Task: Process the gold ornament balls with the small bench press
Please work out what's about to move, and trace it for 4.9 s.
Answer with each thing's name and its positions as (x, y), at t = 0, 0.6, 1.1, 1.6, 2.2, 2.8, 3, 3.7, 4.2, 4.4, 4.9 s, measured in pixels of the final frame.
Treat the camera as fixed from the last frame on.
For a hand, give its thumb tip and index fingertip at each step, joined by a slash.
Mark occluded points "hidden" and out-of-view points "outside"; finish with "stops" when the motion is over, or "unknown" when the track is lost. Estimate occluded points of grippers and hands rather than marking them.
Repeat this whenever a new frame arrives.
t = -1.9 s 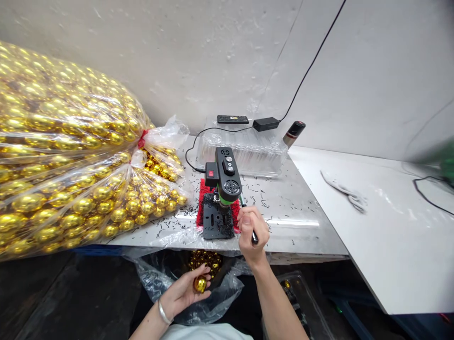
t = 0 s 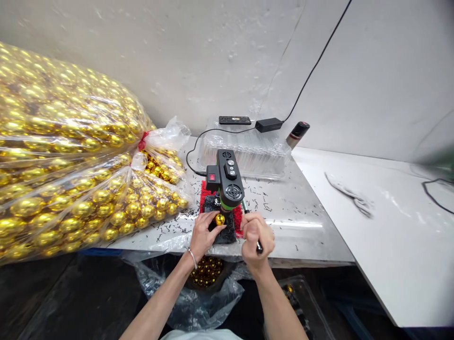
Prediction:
black press lever handle: (258, 246) (255, 246) (255, 247) (254, 247) (253, 245) (254, 245) (258, 243) (262, 240) (256, 247) (247, 250) (250, 250)
gold ornament ball: hidden hidden hidden hidden hidden (198, 215) (206, 217) (218, 219) stops
gold ornament ball: hidden hidden hidden hidden hidden (189, 230) (200, 230) hidden hidden hidden hidden
left hand: (223, 224)/(220, 214) (181, 198)/(187, 193) (177, 205)/(183, 193) (191, 202)/(190, 202) (187, 190)/(179, 174) (198, 210)/(201, 208) (207, 210)/(208, 208) (221, 223)/(219, 213) stops
right hand: (249, 226)/(242, 239) (248, 226)/(242, 242) (248, 226)/(242, 241) (247, 228)/(240, 241) (246, 227)/(240, 240) (247, 225)/(240, 239) (249, 222)/(244, 237) (251, 219)/(245, 234) (247, 227)/(241, 239) (243, 235)/(235, 241) (246, 230)/(238, 239)

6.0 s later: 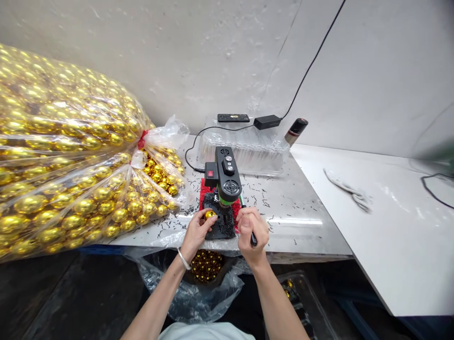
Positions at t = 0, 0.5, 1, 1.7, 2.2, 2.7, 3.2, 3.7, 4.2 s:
black press lever handle: (253, 238) (251, 239) (244, 242) (255, 235) (253, 237) (251, 237) (253, 237) (253, 237) (245, 242)
gold ornament ball: (210, 216) (219, 214) (221, 214) hidden hidden hidden hidden hidden hidden
gold ornament ball: hidden hidden hidden hidden hidden (170, 180) (207, 216) (218, 214) (220, 215)
left hand: (217, 215)/(213, 210) (223, 218)/(221, 209) (224, 219)/(221, 210) (214, 264)/(210, 246) unknown
right hand: (245, 219)/(239, 232) (244, 221)/(238, 232) (240, 231)/(232, 234) (246, 215)/(242, 230) (245, 218)/(240, 232) (244, 219)/(238, 231) (246, 218)/(239, 231) (245, 219)/(237, 229) (241, 230)/(233, 235)

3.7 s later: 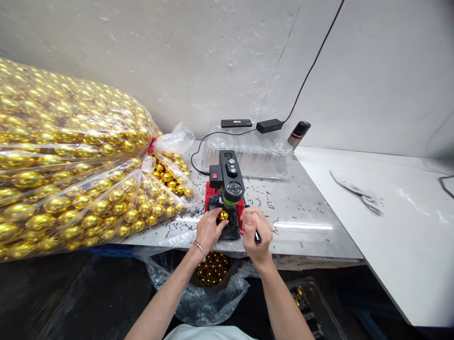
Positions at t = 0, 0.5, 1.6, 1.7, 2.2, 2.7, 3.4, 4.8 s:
black press lever handle: (257, 236) (249, 242) (257, 235) (257, 235) (257, 236) (255, 239) (252, 242) (255, 237)
gold ornament ball: hidden hidden (206, 277) (205, 259) (218, 214) (224, 217) (225, 218) hidden
left hand: (225, 219)/(224, 209) (228, 220)/(225, 211) (211, 275)/(212, 264) (210, 262)/(211, 248) (222, 217)/(219, 208) (228, 220)/(227, 212) (229, 220)/(227, 211) unknown
right hand: (248, 219)/(241, 228) (245, 229)/(238, 235) (250, 216)/(245, 230) (250, 216)/(244, 230) (249, 218)/(243, 231) (247, 222)/(241, 233) (248, 224)/(241, 233) (248, 219)/(245, 233)

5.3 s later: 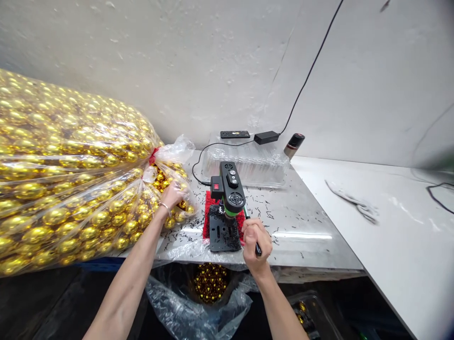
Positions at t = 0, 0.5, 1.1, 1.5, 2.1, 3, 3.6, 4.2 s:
black press lever handle: (257, 248) (257, 248) (258, 249) (264, 242) (261, 248) (257, 254) (259, 248) (258, 249)
gold ornament ball: hidden (201, 223) (209, 228) (215, 227) (224, 227) (226, 228) hidden hidden
gold ornament ball: hidden (191, 240) (199, 243) (206, 239) hidden hidden (208, 295) (216, 232)
left hand: (187, 190)/(182, 188) (201, 223)/(203, 221) (210, 227)/(210, 218) (218, 222)/(215, 219) (227, 232)/(225, 222) (228, 231)/(226, 222) (217, 287)/(218, 276) (217, 230)/(217, 222)

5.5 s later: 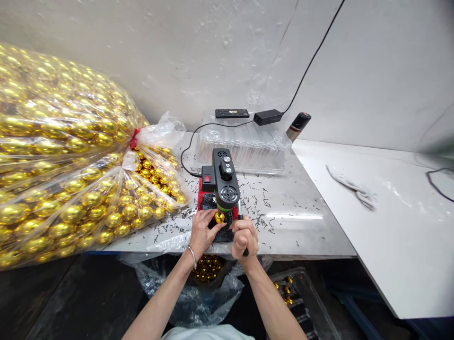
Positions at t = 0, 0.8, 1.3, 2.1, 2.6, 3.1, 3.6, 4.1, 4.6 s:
black press lever handle: (245, 250) (256, 245) (253, 246) (252, 247) (252, 246) (258, 241) (257, 244) stops
gold ornament ball: (219, 217) (214, 262) hidden hidden hidden hidden hidden hidden hidden
gold ornament ball: hidden hidden hidden (164, 191) (201, 216) (215, 216) (218, 218) (213, 213) (219, 217)
gold ornament ball: hidden hidden hidden (153, 206) (191, 231) hidden hidden hidden hidden
left hand: (225, 221)/(222, 212) (218, 271)/(217, 252) (182, 200)/(182, 199) (162, 190)/(168, 181) (201, 215)/(203, 209) (219, 219)/(218, 209) (220, 222)/(217, 211) (216, 216)/(214, 210) (222, 221)/(220, 211)
right hand: (243, 237)/(233, 241) (248, 223)/(242, 240) (246, 225)/(239, 240) (245, 225)/(239, 241) (244, 226)/(239, 242) (248, 218)/(243, 235) (247, 221)/(240, 235) (246, 223)/(240, 238) (245, 226)/(238, 239)

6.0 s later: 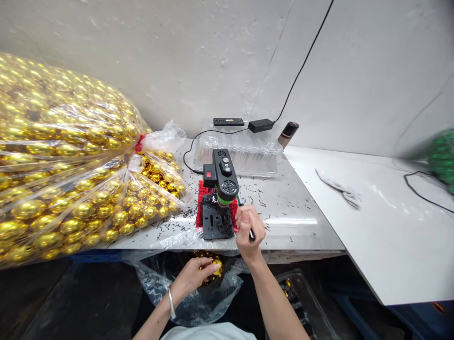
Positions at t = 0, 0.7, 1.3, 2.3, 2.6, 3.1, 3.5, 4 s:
black press lever handle: (251, 234) (252, 234) (254, 232) (243, 241) (244, 241) (253, 232) stops
gold ornament ball: (216, 267) (204, 221) (216, 214) (219, 217) (219, 216) (214, 258) hidden hidden
left hand: (220, 265)/(217, 270) (210, 222)/(208, 215) (219, 217)/(216, 209) (221, 220)/(220, 210) (221, 219)/(220, 210) (219, 266)/(218, 247) (178, 193)/(179, 191) (186, 189)/(185, 188)
right hand: (245, 216)/(239, 230) (245, 215)/(240, 230) (245, 214)/(240, 227) (240, 229)/(232, 233) (242, 225)/(234, 233) (245, 213)/(240, 228) stops

